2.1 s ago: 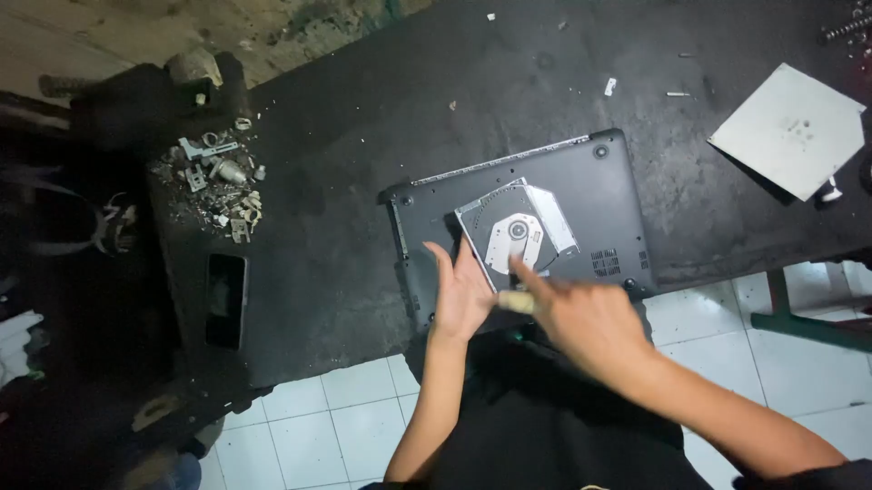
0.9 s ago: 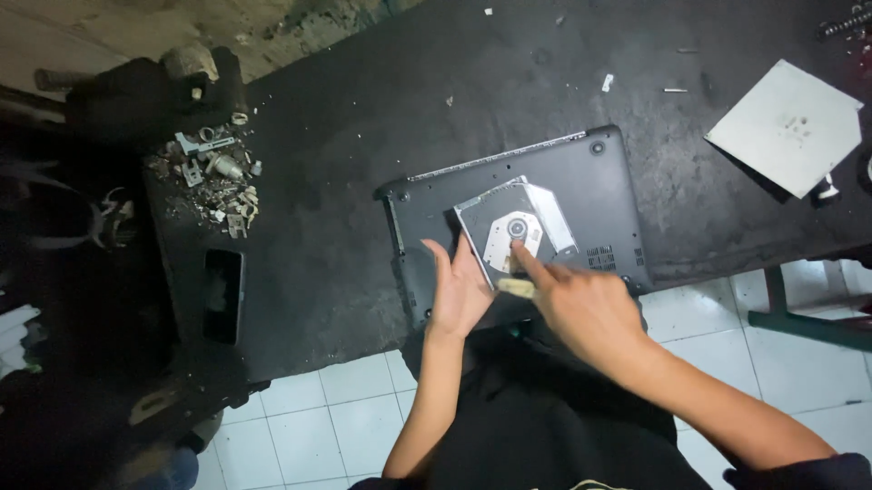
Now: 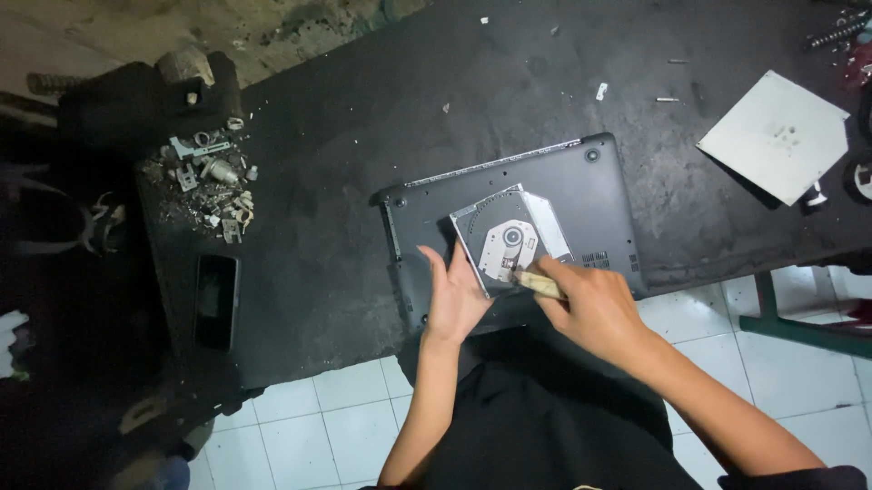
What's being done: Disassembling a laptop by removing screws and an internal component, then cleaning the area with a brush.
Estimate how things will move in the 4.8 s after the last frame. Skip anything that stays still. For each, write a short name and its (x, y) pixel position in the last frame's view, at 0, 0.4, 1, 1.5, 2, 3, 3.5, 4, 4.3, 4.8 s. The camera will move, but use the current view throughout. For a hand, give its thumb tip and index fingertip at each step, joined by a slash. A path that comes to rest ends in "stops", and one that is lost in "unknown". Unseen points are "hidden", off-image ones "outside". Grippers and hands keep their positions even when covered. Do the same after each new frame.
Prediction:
laptop optical drive: (510, 241) (510, 240) (509, 257) (514, 248) (514, 253) (516, 256) (518, 256) (511, 248) stops
wooden-handled paintbrush: (545, 286) (547, 275) (671, 200) (655, 200) stops
black and white screwdriver: (811, 191) (811, 191) (811, 191) (826, 191) (838, 192) (852, 191) (866, 217) (740, 261) (616, 257) (572, 260)
left hand: (414, 249)/(471, 214) (418, 246)/(471, 215) (468, 263)/(472, 241) (504, 281)/(492, 232) (505, 276)/(490, 232) (507, 279)/(492, 236) (503, 273)/(496, 231) (506, 272)/(483, 226) (510, 268)/(479, 220) (510, 267)/(481, 223)
right hand: (542, 295)/(536, 270) (524, 283)/(531, 242) (655, 206)/(658, 200) (742, 182)/(751, 166) (824, 195)/(847, 175) (848, 200)/(863, 183) outside (805, 235)/(767, 222) (595, 268)/(660, 215) (550, 263)/(609, 238)

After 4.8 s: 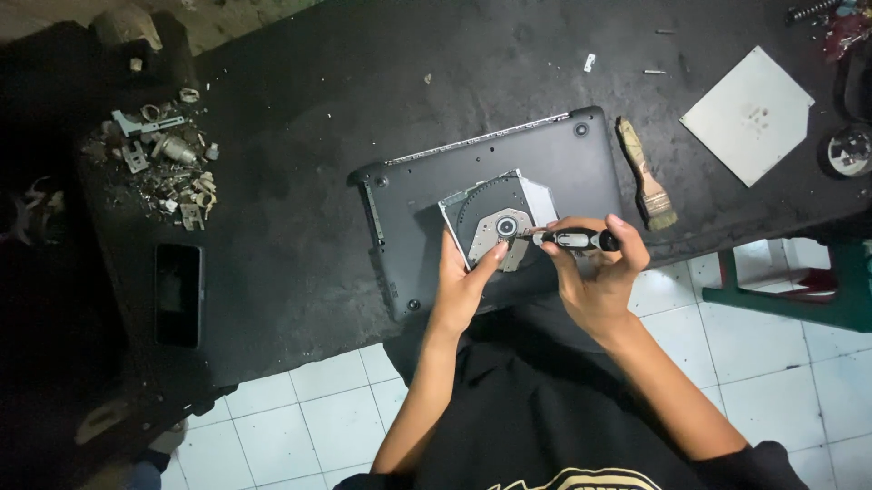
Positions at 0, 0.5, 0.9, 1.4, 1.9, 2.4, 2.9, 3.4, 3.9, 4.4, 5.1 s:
black and white screwdriver: (572, 238) (563, 241) (555, 243) (556, 243) (540, 269) (541, 269) (542, 263) (557, 238) (615, 230) (577, 268) (571, 267)
left hand: (504, 248)/(471, 202) (504, 248)/(474, 206) (502, 247)/(471, 205) (500, 241)/(471, 202) (463, 236)/(448, 215) (463, 236)/(448, 214) (463, 239)/(451, 213) (457, 244)/(449, 218) (510, 243)/(472, 206) stops
right hand: (546, 243)/(611, 214) (533, 240)/(587, 218) (524, 241)/(585, 223) (531, 241)/(592, 232) (521, 271)/(571, 262) (520, 272)/(568, 274) (523, 266)/(564, 258) (537, 240)/(583, 224) (579, 221)/(600, 216) (536, 246)/(547, 241) (533, 246)/(544, 238)

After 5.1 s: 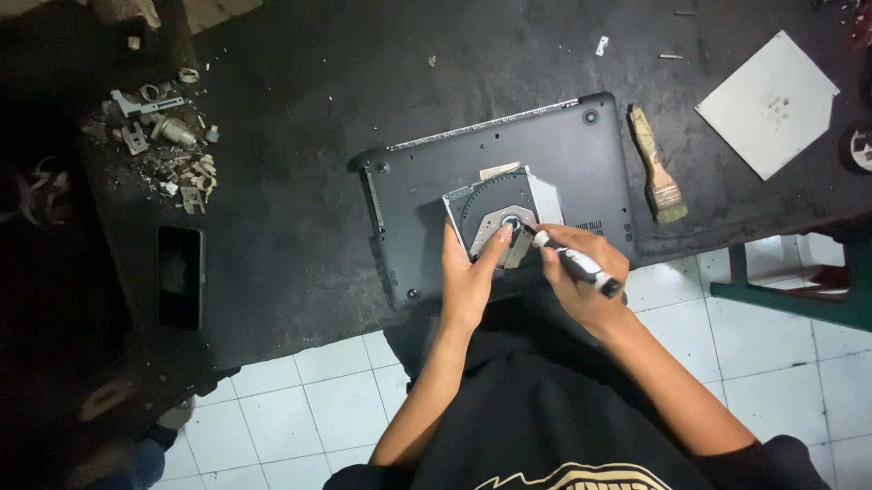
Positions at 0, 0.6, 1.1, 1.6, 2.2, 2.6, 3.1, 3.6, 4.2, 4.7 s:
black and white screwdriver: (575, 260) (578, 262) (573, 258) (576, 257) (580, 258) (571, 255) (574, 254) (570, 255) (721, 232) (746, 148)
left hand: (512, 227)/(478, 194) (523, 233)/(483, 194) (515, 227)/(480, 195) (515, 227)/(480, 193) (519, 232)/(481, 194) (517, 232)/(482, 196) (521, 231)/(481, 195) (518, 233)/(479, 196) (509, 232)/(478, 195) (492, 230)/(480, 199)
right hand: (536, 238)/(548, 229) (540, 241)/(551, 235) (541, 236)/(554, 228) (545, 235)/(554, 229) (550, 237)/(559, 231) (539, 235)/(552, 227) (543, 236)/(553, 227) (538, 236)/(547, 229) (701, 210)/(703, 220) (716, 158)/(755, 197)

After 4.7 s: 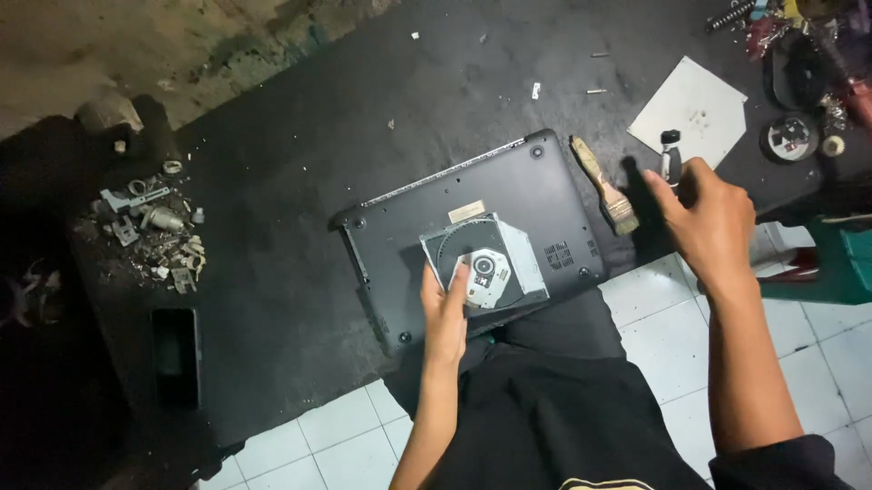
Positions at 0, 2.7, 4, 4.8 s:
black and white screwdriver: (672, 162) (627, 163) stops
left hand: (463, 267)/(450, 241) (463, 273)/(432, 249) (475, 252)/(433, 232) (462, 267)/(430, 250)

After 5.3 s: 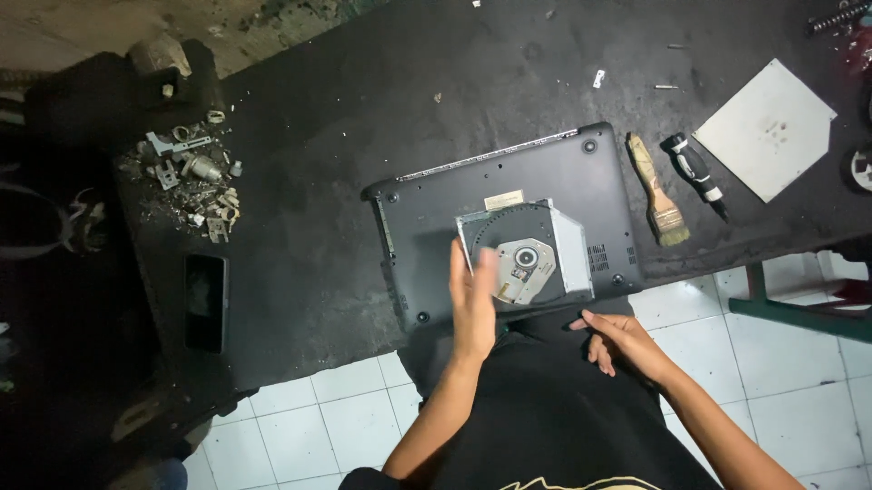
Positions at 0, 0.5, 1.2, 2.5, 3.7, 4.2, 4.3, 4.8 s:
left hand: (501, 257)/(471, 232) (501, 256)/(472, 228) (516, 260)/(474, 222) (525, 262)/(476, 231) (520, 269)/(488, 258) (522, 263)/(462, 240) stops

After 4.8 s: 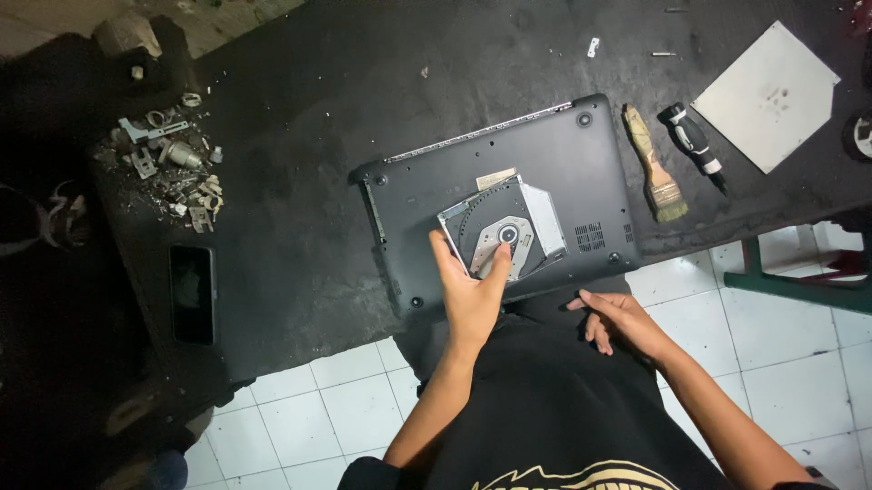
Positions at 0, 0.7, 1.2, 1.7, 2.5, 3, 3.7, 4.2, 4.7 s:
silver metal drive cover: (768, 97) (768, 97) (768, 97) (768, 97) (768, 97) (768, 97) (768, 97) (775, 90) (861, 90)
left hand: (514, 243)/(451, 215) (506, 247)/(463, 222) (475, 232)/(436, 223) (492, 243)/(454, 223) (488, 236)/(455, 219) (479, 240)/(464, 221) (447, 246)/(430, 223) (447, 244)/(430, 222) (465, 242)/(444, 215)
right hand: (585, 293)/(569, 306) (584, 293)/(569, 306) (585, 294)/(570, 307) (588, 297)/(572, 309) (589, 295)/(573, 305) (590, 307)/(575, 318) (748, 138)/(813, 58) (749, 137)/(829, 34) outside

